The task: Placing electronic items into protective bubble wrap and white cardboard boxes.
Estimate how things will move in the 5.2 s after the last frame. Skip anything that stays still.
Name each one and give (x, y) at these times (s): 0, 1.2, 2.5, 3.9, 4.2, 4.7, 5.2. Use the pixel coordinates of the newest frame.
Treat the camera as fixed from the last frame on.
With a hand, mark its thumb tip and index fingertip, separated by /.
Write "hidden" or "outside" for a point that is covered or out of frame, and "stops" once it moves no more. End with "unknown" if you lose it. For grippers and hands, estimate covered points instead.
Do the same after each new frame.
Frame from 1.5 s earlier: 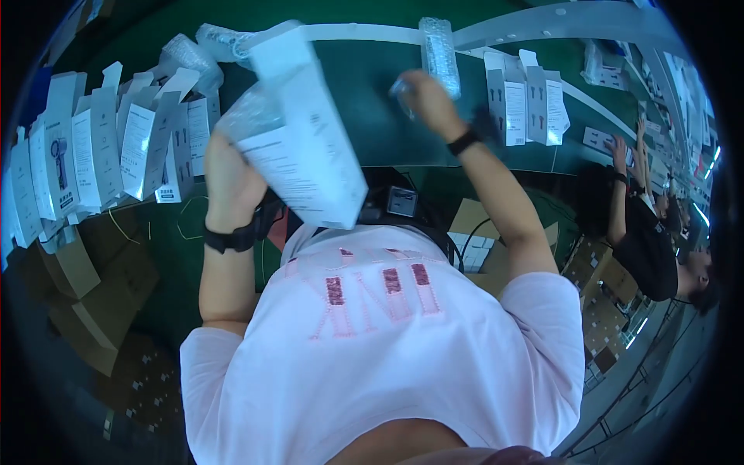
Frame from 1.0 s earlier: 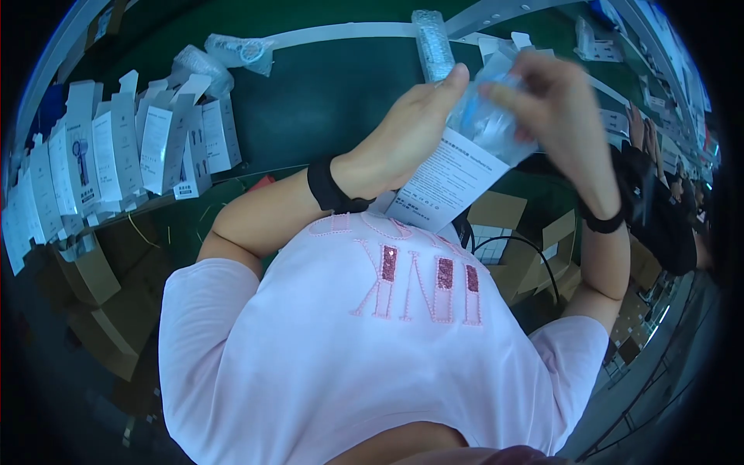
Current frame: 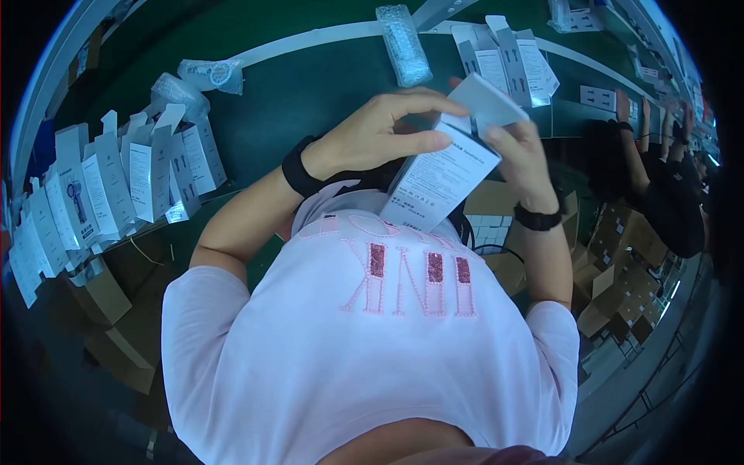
white cardboard box: (442, 174) (597, 95) hidden hidden hidden hidden hidden
white cardboard box: (581, 19) (581, 19) (355, 125) (323, 102) stops
bubble-wrapped handheld fan: (558, 12) (558, 12) outside (365, 103) (275, 123) (309, 106) outside
left hand: (443, 146)/(461, 119) (534, 104)/(530, 89) (352, 82)/(365, 90) (312, 189)/(361, 112) (241, 152)/(271, 165) (237, 120)/(292, 88) (287, 139)/(264, 125)
right hand: (492, 130)/(468, 92) (593, 103)/(608, 93) (514, 2)/(533, 4) (379, 130)/(326, 85) (274, 154)/(216, 143) (274, 67)/(268, 45) outside

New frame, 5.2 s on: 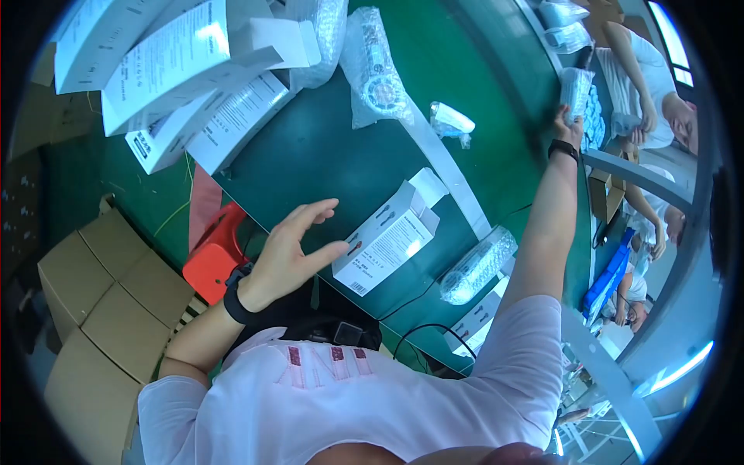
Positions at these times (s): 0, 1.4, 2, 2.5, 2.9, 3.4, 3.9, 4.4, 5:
bubble-wrapped handheld fan: (478, 265) (479, 254) (496, 404) (485, 415) (484, 431) (457, 446) outside (462, 432) (465, 369)
left hand: (341, 249)/(337, 200) (468, 283)/(469, 233) (425, 419)/(487, 369) (405, 426)/(470, 385) (403, 422)/(483, 400) (383, 462)/(452, 413) outside (395, 457)/(456, 425) (447, 325)/(436, 289)
right hand: (578, 116)/(571, 109) (500, 337)/(519, 331) (511, 430)/(533, 431) outside/(567, 358) outside/(518, 458) outside outside outside/(564, 404) (537, 353)/(530, 334)

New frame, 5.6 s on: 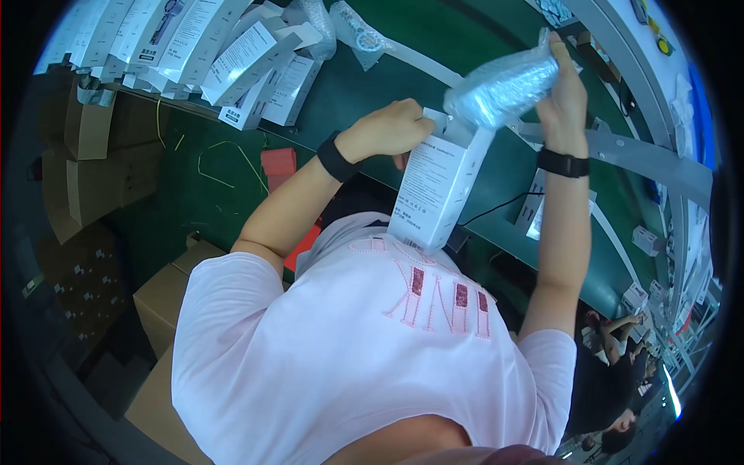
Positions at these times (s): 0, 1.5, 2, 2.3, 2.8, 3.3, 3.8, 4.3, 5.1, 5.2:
white cardboard box: (436, 186) (377, 156) (420, 209) (422, 220) (431, 216) (452, 223) (480, 241) (509, 248) (541, 246) (595, 268)
bubble-wrapped handheld fan: (502, 88) (383, 96) hidden hidden hidden hidden hidden hidden hidden hidden
left hand: (431, 125)/(415, 146) (342, 89)/(357, 79) (425, 136)/(449, 131) (439, 193)/(449, 146) (432, 206)/(453, 157) (467, 210)/(489, 164) (502, 227)/(525, 193) (529, 243)/(554, 208) (560, 180)/(571, 128) (567, 108)/(563, 54)
right hand: (556, 41)/(547, 33) (456, 115)/(464, 105) (458, 157)/(456, 142) (454, 189)/(438, 167) (478, 175)/(510, 128) (500, 209)/(497, 179) (521, 247)/(527, 216) (559, 253)/(561, 229) (563, 270)/(586, 248) (604, 285)/(621, 280)

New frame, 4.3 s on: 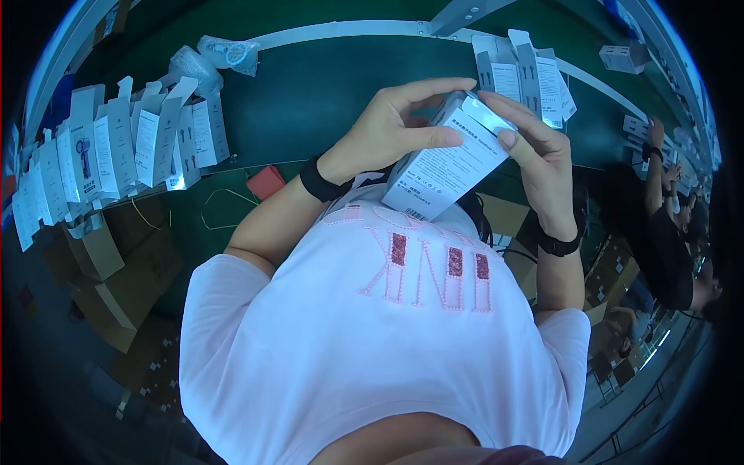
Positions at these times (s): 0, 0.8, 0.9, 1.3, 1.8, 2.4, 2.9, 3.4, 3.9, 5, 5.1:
white cardboard box: (449, 160) (500, 137) (590, 131) (590, 123) stops
bubble-wrapped handheld fan: outside outside outside outside outside (234, 83) (447, 90) (593, 79) (618, 152) (462, 23) (415, 66)
white cardboard box: (623, 58) (623, 58) (623, 58) (623, 58) (623, 58) (623, 58) (623, 58) (587, 40) (613, 79) (356, 147) (355, 165)
left hand: (457, 145)/(470, 88) (464, 52)/outside outside outside outside (210, 107)/(224, 58) (371, 82)/(415, 82) (485, 106)/(481, 98) (609, 115)/(602, 35) (376, 137)/(371, 75) (361, 140)/(369, 83)
right hand: (502, 137)/(490, 107) (536, 153)/(555, 113) (608, 149)/(629, 134) (594, 128)/(613, 131) (562, 99)/(575, 70) (327, 71)/outside (469, 109)/(506, 1) (598, 41)/(604, 40) (615, 113)/(616, 108) outside outside

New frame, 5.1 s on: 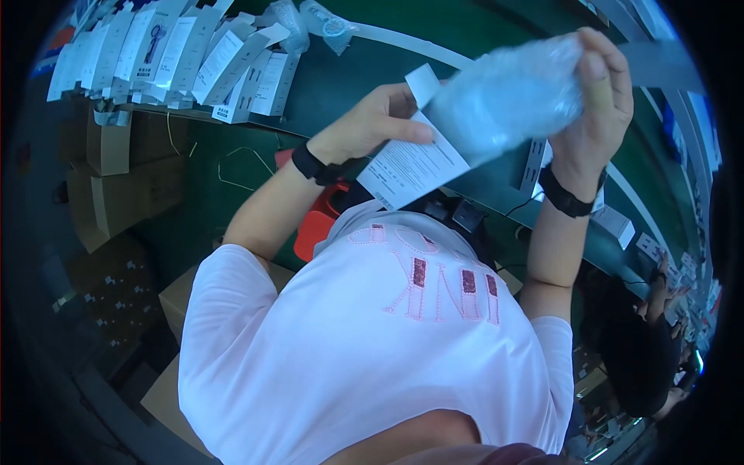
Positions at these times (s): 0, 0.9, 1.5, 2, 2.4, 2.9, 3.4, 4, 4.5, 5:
bubble-wrapped handheld fan: (506, 99) (363, 88) hidden hidden hidden hidden hidden hidden hidden hidden
white cardboard box: (413, 163) (351, 109) (353, 135) (365, 141) (392, 142) (399, 173) (490, 207) (556, 249) (664, 223) (631, 209)
small accessory bag: hidden (464, 118) (394, 81) (409, 94) hidden hidden hidden hidden hidden hidden
left hand: (431, 142)/(451, 101) (354, 116)/(347, 64) (393, 150)/(401, 67) (408, 168)/(406, 87) (415, 189)/(423, 94) (409, 157)/(431, 106) (497, 198)/(519, 153) (572, 235)/(578, 215) (591, 180)/(579, 119) (531, 199)/(577, 146)
right hand: (601, 65)/(589, 37) (465, 113)/(478, 105) (392, 66)/(407, 56) (421, 91)/(428, 90) (441, 155)/(435, 151) (459, 148)/(459, 118) (538, 215)/(532, 183) (568, 265)/(585, 230) (657, 216)/(674, 232) (642, 216)/(657, 218)

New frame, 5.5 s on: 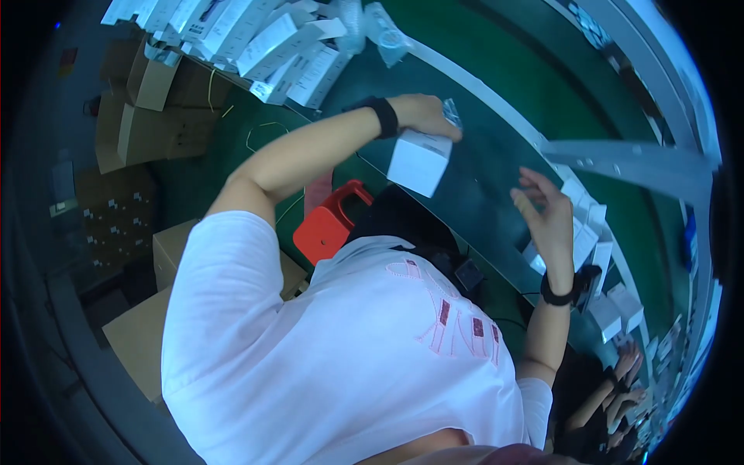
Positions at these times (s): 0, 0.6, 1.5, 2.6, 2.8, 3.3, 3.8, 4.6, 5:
white cardboard box: (421, 160) (428, 126) (361, 121) (407, 166) (403, 179) (358, 148) (314, 130) (372, 182) (397, 217)
small accessory bag: (451, 114) (416, 87) (416, 87) (416, 87) (416, 87) (416, 87) (409, 100) (422, 136) hidden
bubble-wrapped handheld fan: (386, 33) (396, 29) (432, 64) (458, 113) (445, 124) (375, 126) (324, 108) hidden hidden
left hand: (461, 137)/(430, 128) (424, 156)/(414, 100) (397, 106)/(367, 40) (415, 117)/(409, 131) (422, 129)/(422, 146) (349, 126)/(362, 131) (295, 103)/(317, 102) (417, 116)/(449, 171) (421, 216)/(460, 151)
right hand: (518, 192)/(526, 167) (402, 37)/(420, 31) (408, 136)/(543, 34) (494, 86)/(493, 83) (462, 94)/(462, 93) (428, 94)/(432, 89) (426, 115)/(427, 100) (441, 177)/(437, 161) (433, 220)/(437, 211)

